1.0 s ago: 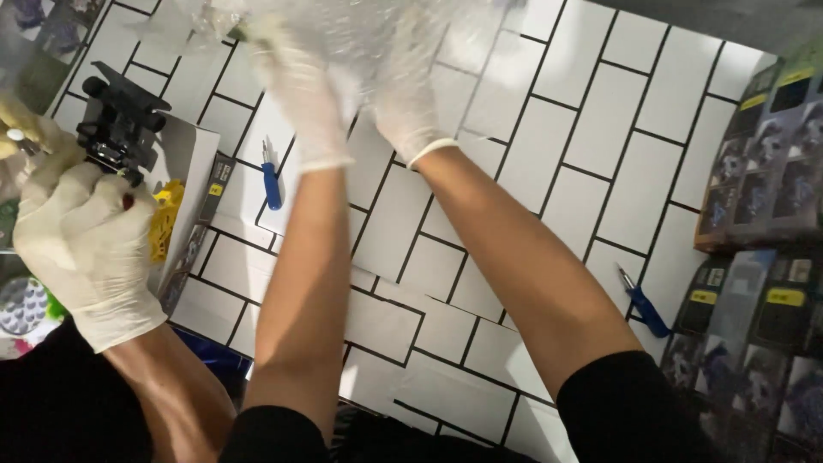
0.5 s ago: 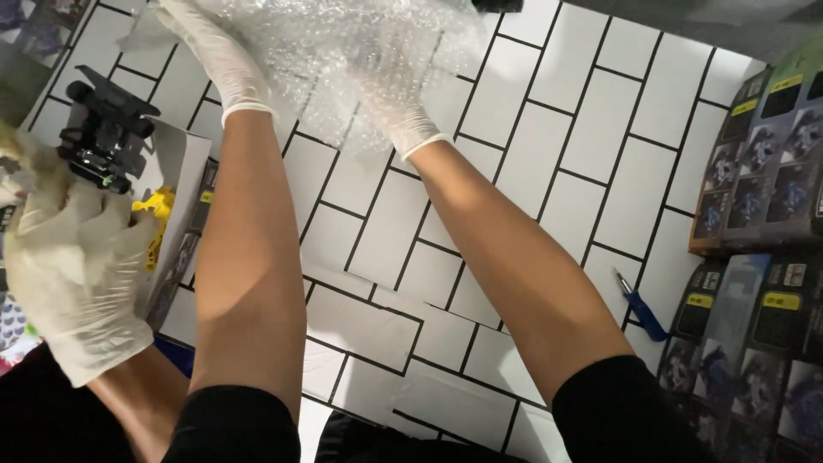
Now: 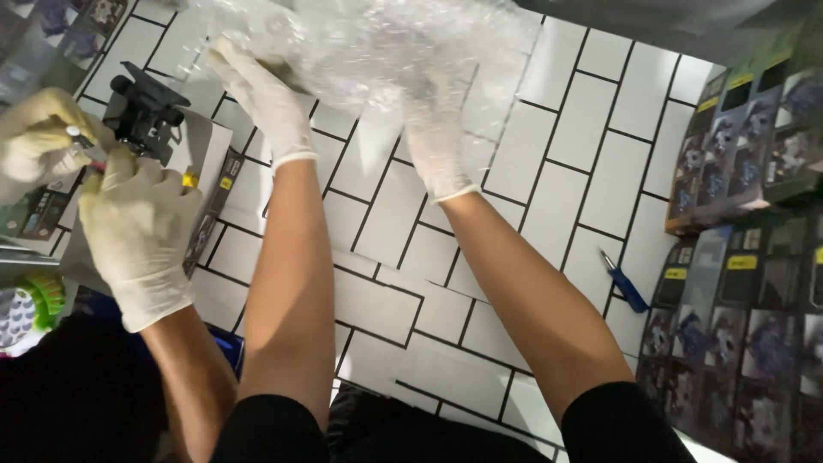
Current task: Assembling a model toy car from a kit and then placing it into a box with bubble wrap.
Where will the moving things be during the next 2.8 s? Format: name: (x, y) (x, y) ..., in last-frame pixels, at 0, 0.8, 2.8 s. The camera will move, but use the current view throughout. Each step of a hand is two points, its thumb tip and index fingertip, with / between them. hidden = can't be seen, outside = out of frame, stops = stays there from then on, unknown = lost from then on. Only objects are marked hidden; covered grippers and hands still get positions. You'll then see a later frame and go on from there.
clear bubble wrap sheet: (373, 54) (395, 165) (294, 118)
printed toy car kit box: (360, 54) (439, 217) (473, 219)
left hand: (224, 45)/(205, 57) (372, 252)/(333, 231) (520, 124)/(489, 80)
right hand: (419, 92)/(422, 69) (506, 260)/(524, 249) (500, 276)/(503, 230)

